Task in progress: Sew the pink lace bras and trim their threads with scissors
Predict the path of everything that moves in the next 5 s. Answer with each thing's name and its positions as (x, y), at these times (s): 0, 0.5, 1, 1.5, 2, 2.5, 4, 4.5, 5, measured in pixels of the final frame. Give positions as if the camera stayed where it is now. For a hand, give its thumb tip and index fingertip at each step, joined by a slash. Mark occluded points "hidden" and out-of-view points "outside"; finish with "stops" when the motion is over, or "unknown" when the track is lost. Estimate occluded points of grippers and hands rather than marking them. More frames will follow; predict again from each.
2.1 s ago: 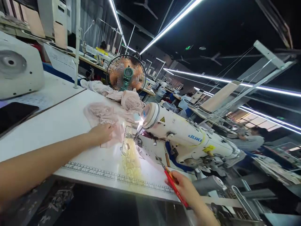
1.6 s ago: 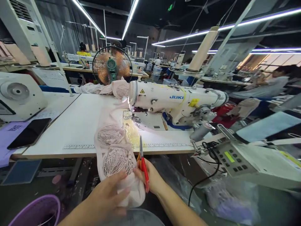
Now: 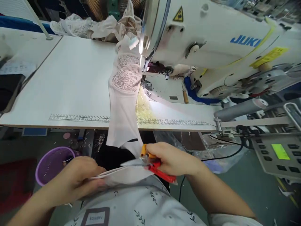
red and orange scissors: (148, 163) (131, 152) (130, 144) (127, 142) (151, 144) (154, 174) (191, 159) (196, 157) (200, 155)
pink lace bra: (120, 176) (113, 172) (127, 172) (128, 170) (126, 169) (125, 170) (121, 168) (129, 163) (136, 168)
left hand: (103, 180)/(105, 186) (103, 161)/(110, 159) (126, 156)/(120, 159) (127, 154)/(122, 156) (131, 152)/(130, 157) (135, 153)/(131, 159) (112, 156)/(112, 157) (123, 166)/(122, 160) (128, 163)/(129, 169)
right hand: (153, 165)/(151, 164) (142, 156)/(144, 152) (139, 152)/(147, 146) (138, 151)/(145, 145) (143, 150)/(150, 143) (148, 185)/(160, 177) (174, 160)/(178, 165) unknown

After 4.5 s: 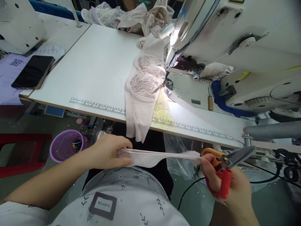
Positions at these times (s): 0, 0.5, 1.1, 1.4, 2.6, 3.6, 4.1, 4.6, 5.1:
red and orange scissors: (214, 171) (220, 170) (161, 164) (170, 168) (185, 152) (182, 171) (176, 162) (144, 104) (125, 126)
pink lace bra: (136, 158) (142, 164) (141, 168) (137, 160) (151, 176) (148, 172) (145, 172) (108, 178) (69, 140)
pink lace bra: (144, 82) (144, 82) (144, 82) (144, 82) (144, 82) (144, 82) (144, 82) (143, 78) (122, 62)
left hand: (130, 159)/(129, 153) (136, 158)/(135, 164) (135, 158)/(132, 160) (120, 146)/(125, 145) (161, 158)/(157, 162) (162, 156)/(155, 153) (156, 152)/(147, 152) (108, 155)/(103, 158) (59, 79)/(62, 92)

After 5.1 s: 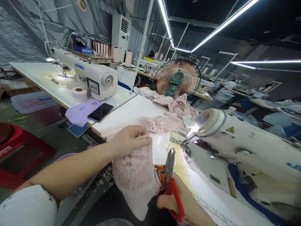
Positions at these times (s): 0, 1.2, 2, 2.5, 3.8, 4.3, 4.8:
red and orange scissors: (169, 179) (192, 204) (200, 196) (217, 197) (205, 179) (204, 178) (208, 182)
pink lace bra: (134, 173) (156, 144) (158, 142) (158, 142) (160, 139) (162, 140) (163, 140)
left hand: (153, 141)/(145, 144) (151, 163)/(156, 159) (151, 161)/(156, 160) (149, 163)/(155, 159) (148, 161)/(153, 154) (145, 162)/(151, 153) (147, 159)/(150, 153)
right hand: (153, 189)/(157, 181) (199, 207)/(194, 205) (201, 201)/(212, 209) (206, 197)/(214, 202) (211, 191)/(216, 193) (212, 190)/(218, 191) (217, 196)/(222, 195)

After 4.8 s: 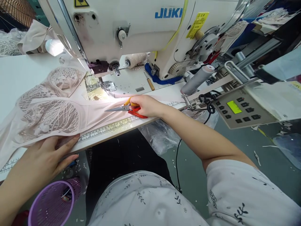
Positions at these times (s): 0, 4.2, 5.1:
red and orange scissors: (128, 108) (87, 138) (92, 160)
pink lace bra: (53, 118) (58, 128) (48, 135)
left hand: (70, 150)/(75, 136) (80, 164)/(77, 149) (67, 165)/(72, 151)
right hand: (138, 111)/(138, 108) (92, 135)/(91, 137) (95, 150)/(91, 157)

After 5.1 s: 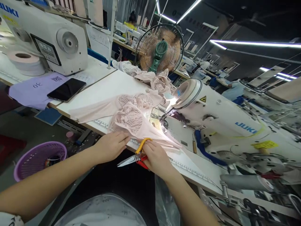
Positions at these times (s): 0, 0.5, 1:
left hand: (125, 146)/(131, 140) (126, 145)/(133, 138) (118, 125)/(123, 127)

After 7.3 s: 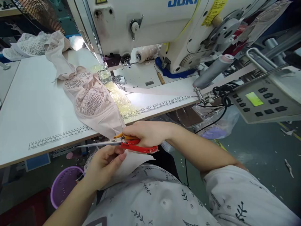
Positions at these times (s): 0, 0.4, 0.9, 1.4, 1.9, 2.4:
red and orange scissors: (122, 143) (121, 141) (122, 143) (156, 164) (149, 162) (151, 158)
pink lace bra: (125, 166) (125, 165) (125, 167) (119, 165) (120, 168) (117, 170)
left hand: (124, 154)/(123, 159) (127, 152)/(124, 155) (128, 150)/(126, 155) (127, 148)/(124, 152) (127, 150)/(126, 156) (133, 164)/(132, 159)
right hand: (131, 149)/(135, 141) (128, 147)/(134, 138) (134, 147)/(136, 138) (150, 176)/(161, 165) (140, 169)/(155, 166) (140, 162)/(147, 162)

